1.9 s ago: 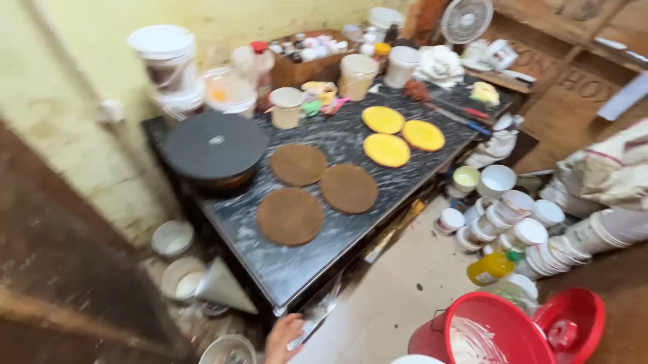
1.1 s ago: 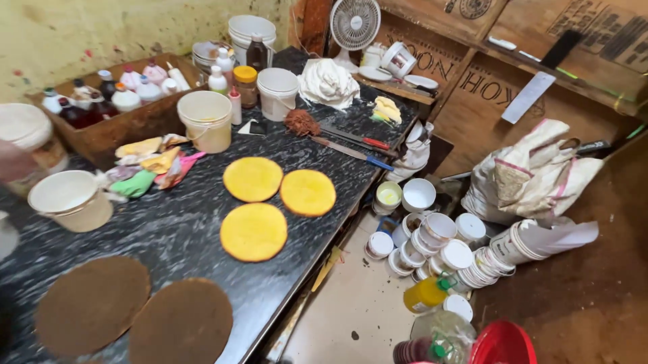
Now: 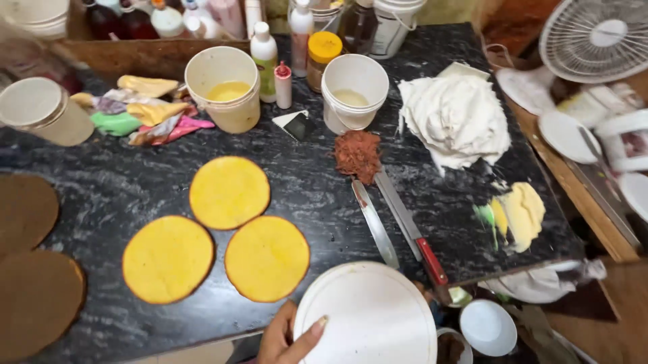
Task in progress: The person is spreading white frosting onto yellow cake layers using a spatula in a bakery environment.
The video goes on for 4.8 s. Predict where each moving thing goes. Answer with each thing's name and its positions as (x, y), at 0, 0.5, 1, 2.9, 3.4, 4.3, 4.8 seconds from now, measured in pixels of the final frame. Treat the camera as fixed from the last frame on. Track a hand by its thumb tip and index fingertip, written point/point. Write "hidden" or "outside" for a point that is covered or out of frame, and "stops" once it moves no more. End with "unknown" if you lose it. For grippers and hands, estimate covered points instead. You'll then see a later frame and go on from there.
white frosting bucket: (364, 329) (358, 268) (340, 279) hidden (344, 212) (356, 258) (332, 239)
round white bucket lid: (366, 316) (356, 267) (341, 287) (243, 216) (173, 77) (163, 70) (163, 70)
left hand: (319, 321)/(316, 308) (328, 281)/(321, 291) (300, 248)/(303, 269) (201, 246)/(228, 208) (174, 102)/(174, 97) (319, 246)/(307, 258) (292, 232)/(298, 240)
right hand: (426, 285)/(427, 282) (412, 240)/(405, 227) (315, 201)/(329, 192) unknown

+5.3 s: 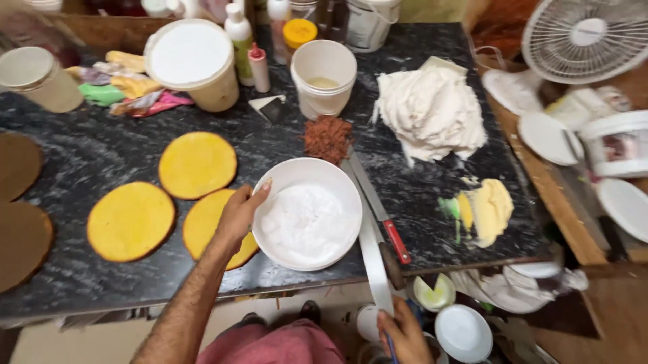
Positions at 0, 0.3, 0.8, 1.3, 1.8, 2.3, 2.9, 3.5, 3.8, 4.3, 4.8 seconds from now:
white frosting bucket: (307, 213) (323, 228) (297, 228) (297, 232) (296, 227) (292, 218) (288, 231) (295, 229) (288, 236) (296, 212) (291, 211)
blue-handled icing spatula: (378, 278) (421, 330) (324, 336) (321, 276) (322, 271) (320, 268) (323, 264) (324, 269) (283, 295) (318, 270) (323, 307)
left hand: (268, 185)/(262, 202) (293, 186)/(276, 194) (299, 237)/(274, 219) (291, 239)/(268, 223) (296, 239)/(273, 220) (288, 238)/(263, 220) (286, 232)/(263, 215) (288, 247)/(261, 228) (283, 238)/(264, 219) (280, 220)/(252, 212) (270, 217)/(250, 210)
right hand: (385, 315)/(387, 295) outside/(413, 350) (321, 334)/(333, 301) (301, 284)/(310, 279) (313, 281)/(320, 280) (314, 280)/(319, 269) (276, 310)/(277, 284) (293, 299)/(301, 272) (301, 286)/(305, 271) (294, 295)/(306, 273) (317, 361)/(322, 326)

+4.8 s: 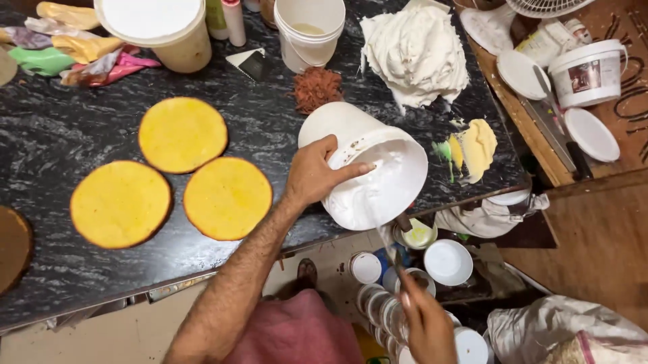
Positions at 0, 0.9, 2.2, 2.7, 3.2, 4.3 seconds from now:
white frosting bucket: (362, 165) (375, 171) (372, 163) (364, 129) stops
blue-handled icing spatula: (391, 251) (371, 279) (409, 274) hidden hidden (265, 206)
yellow cake layer: (228, 198) (228, 198) (228, 198) (228, 198) (226, 185) (192, 202)
left hand: (366, 170)/(335, 166) (380, 186)/(344, 177) (343, 152)/(327, 164) (227, 208)/(190, 209) (240, 195)/(213, 194) (93, 243)/(63, 243)
right hand: (396, 296)/(393, 267) (384, 292)/(372, 274) (433, 311)/(418, 294) unknown

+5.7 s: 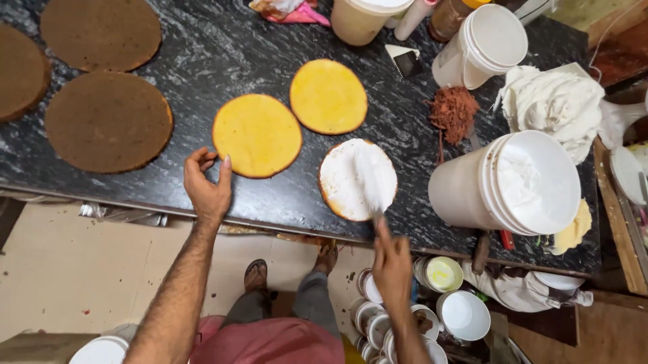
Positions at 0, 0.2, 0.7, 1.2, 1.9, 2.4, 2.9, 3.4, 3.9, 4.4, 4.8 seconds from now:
blue-handled icing spatula: (376, 204) (408, 195) (369, 222) (338, 224) (359, 236) (352, 232) (532, 201) (508, 163) stops
yellow cake layer: (256, 135) (256, 135) (256, 135) (256, 135) (256, 135) (256, 135) (242, 136) (240, 131) (210, 155) (304, 184) (349, 179)
left hand: (227, 160)/(205, 149) (226, 162)/(206, 151) (226, 161)/(205, 150) (224, 159)/(203, 150) (224, 162)/(205, 152) (223, 162)/(204, 154) (226, 138)/(183, 133) (227, 141)/(211, 128) (186, 152)/(182, 145) (276, 178)/(280, 168) (325, 184)/(322, 172)
right hand: (375, 248)/(378, 225) (392, 227)/(398, 209) (377, 258)/(376, 238) (358, 262)/(359, 238) (370, 257)/(369, 236) (357, 276)/(362, 253) (510, 218)/(513, 205) (503, 189)/(511, 177) (245, 160)/(259, 148) (330, 186)/(338, 174) (376, 185)/(381, 170)

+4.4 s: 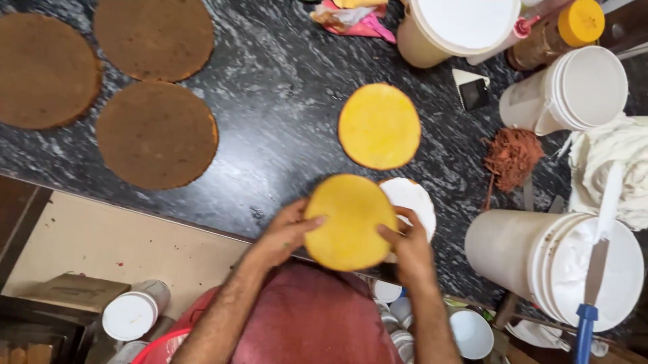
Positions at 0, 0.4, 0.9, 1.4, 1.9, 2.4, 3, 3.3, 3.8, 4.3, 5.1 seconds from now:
white frosting bucket: (555, 265) (555, 265) (555, 265) (555, 265) (555, 265) (555, 265) (551, 299) (548, 307) (564, 322) (574, 330) (580, 244)
blue-handled icing spatula: (597, 265) (597, 265) (597, 265) (597, 265) (597, 265) (602, 258) outside (492, 359) outside outside (450, 261)
yellow cake layer: (349, 222) (397, 217) (392, 211) (395, 233) stops
left hand: (321, 215)/(325, 199) (370, 220)/(367, 204) (371, 214)/(349, 184) (335, 209)/(311, 179) (365, 255)/(338, 202) (423, 284)/(403, 223) (575, 329)/(544, 282) (557, 356)/(539, 305) (558, 346)/(531, 302) outside/(548, 326) (349, 177)/(333, 170)
right hand: (375, 226)/(384, 211) (423, 225)/(430, 206) (428, 221)/(436, 205) (396, 199)/(385, 181) (415, 276)/(409, 244) (571, 288)/(618, 275) outside outside/(492, 358) outside outside (436, 320)/(451, 296)

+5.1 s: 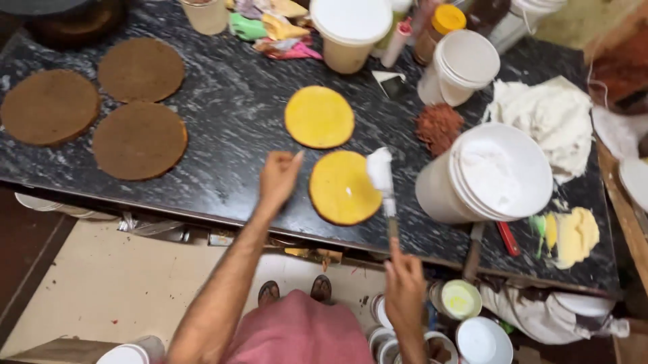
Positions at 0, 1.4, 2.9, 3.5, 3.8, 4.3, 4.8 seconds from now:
blue-handled icing spatula: (389, 207) (343, 240) (372, 234) (349, 224) (381, 223) (365, 230) (347, 202)
left hand: (303, 159)/(293, 160) (241, 235)/(219, 203) (240, 240)/(216, 207) (240, 239)/(214, 207) (237, 240)/(213, 207) stops
right hand: (393, 269)/(399, 242) (368, 270)/(364, 247) (383, 278)/(383, 254) (371, 255)/(368, 234) (389, 270)/(385, 247) (382, 270)/(381, 246) (371, 243)/(368, 222)

